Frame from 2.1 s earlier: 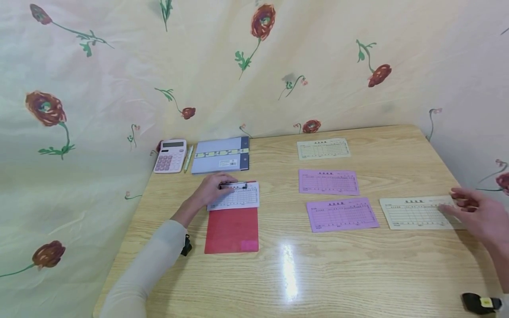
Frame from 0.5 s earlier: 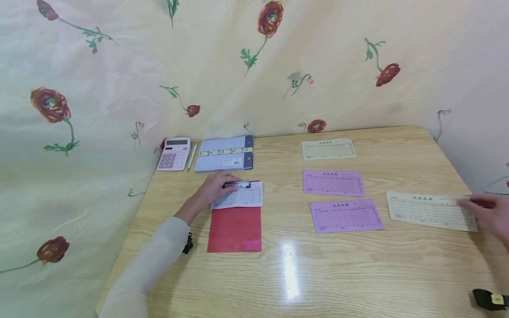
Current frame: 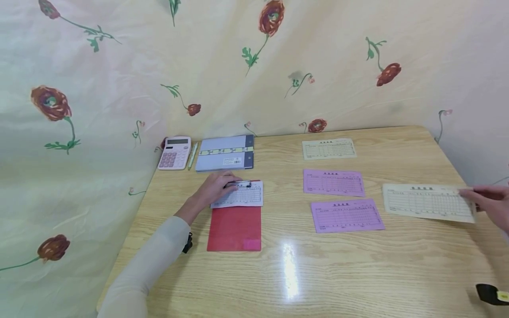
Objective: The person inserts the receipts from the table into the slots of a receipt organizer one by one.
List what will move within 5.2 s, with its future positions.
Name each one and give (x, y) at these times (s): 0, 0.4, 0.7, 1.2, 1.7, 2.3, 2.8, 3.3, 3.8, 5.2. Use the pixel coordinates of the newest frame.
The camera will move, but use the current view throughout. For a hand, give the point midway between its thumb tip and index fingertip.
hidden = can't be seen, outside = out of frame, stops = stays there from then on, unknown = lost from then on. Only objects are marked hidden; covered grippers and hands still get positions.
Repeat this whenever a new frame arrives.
cream paper receipt: (427, 202) (422, 193) (408, 183) (359, 171) (314, 176) (273, 200) (252, 208) (238, 206) (235, 206) (233, 198)

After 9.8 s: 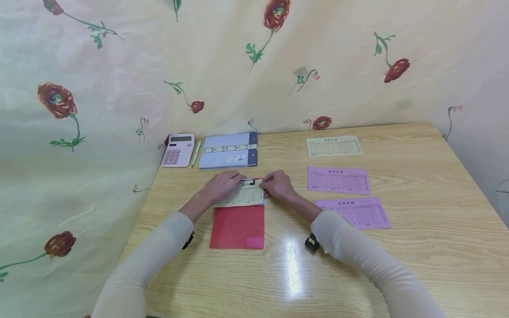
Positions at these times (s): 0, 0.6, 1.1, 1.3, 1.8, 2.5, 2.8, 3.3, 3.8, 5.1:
right hand: (269, 185) (271, 184) (271, 184) (271, 184) (273, 182) (297, 157) (313, 151) (347, 156) (367, 153) (361, 138)

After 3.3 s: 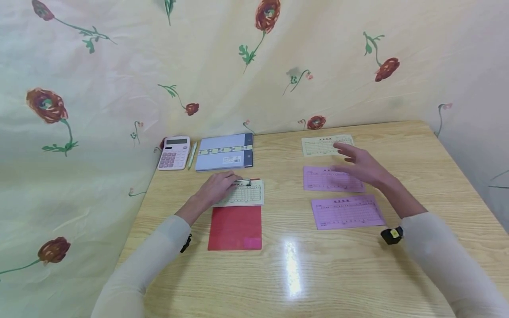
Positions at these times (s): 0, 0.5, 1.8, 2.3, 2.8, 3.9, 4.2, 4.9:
cream paper receipt: (328, 146) (328, 146) (326, 145) (327, 144) (327, 143) (292, 146) (279, 169) (256, 209)
right hand: (340, 155) (361, 151) (355, 137) (356, 139) (357, 133) (324, 135) (308, 155) (281, 190)

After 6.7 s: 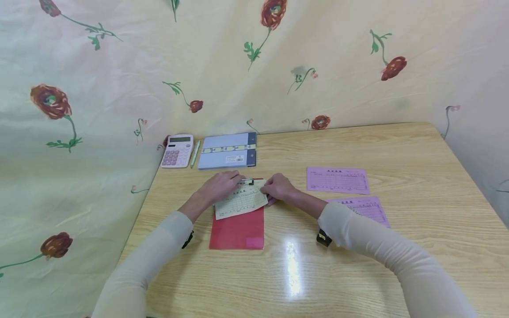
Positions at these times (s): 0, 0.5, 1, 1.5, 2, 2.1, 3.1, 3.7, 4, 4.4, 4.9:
right hand: (270, 192) (269, 191) (270, 192) (270, 192) (270, 192) (270, 192) (269, 190) (272, 178) (280, 171) (302, 168) (344, 170)

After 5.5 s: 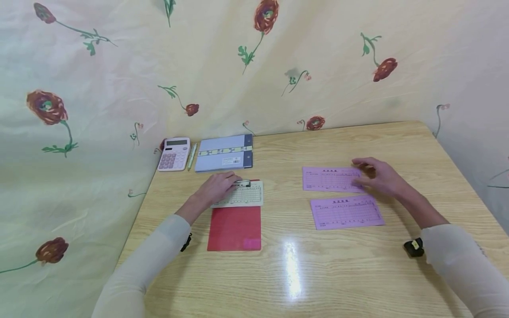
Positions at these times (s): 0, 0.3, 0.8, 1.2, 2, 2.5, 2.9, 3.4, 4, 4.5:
purple paper receipt: (332, 179) (332, 179) (335, 176) (335, 178) (331, 169) (311, 169) (287, 186) (260, 206) (241, 203) (236, 201)
right hand: (361, 172) (361, 172) (362, 173) (363, 170) (362, 160) (338, 156) (311, 169) (284, 189) (269, 191) (264, 191)

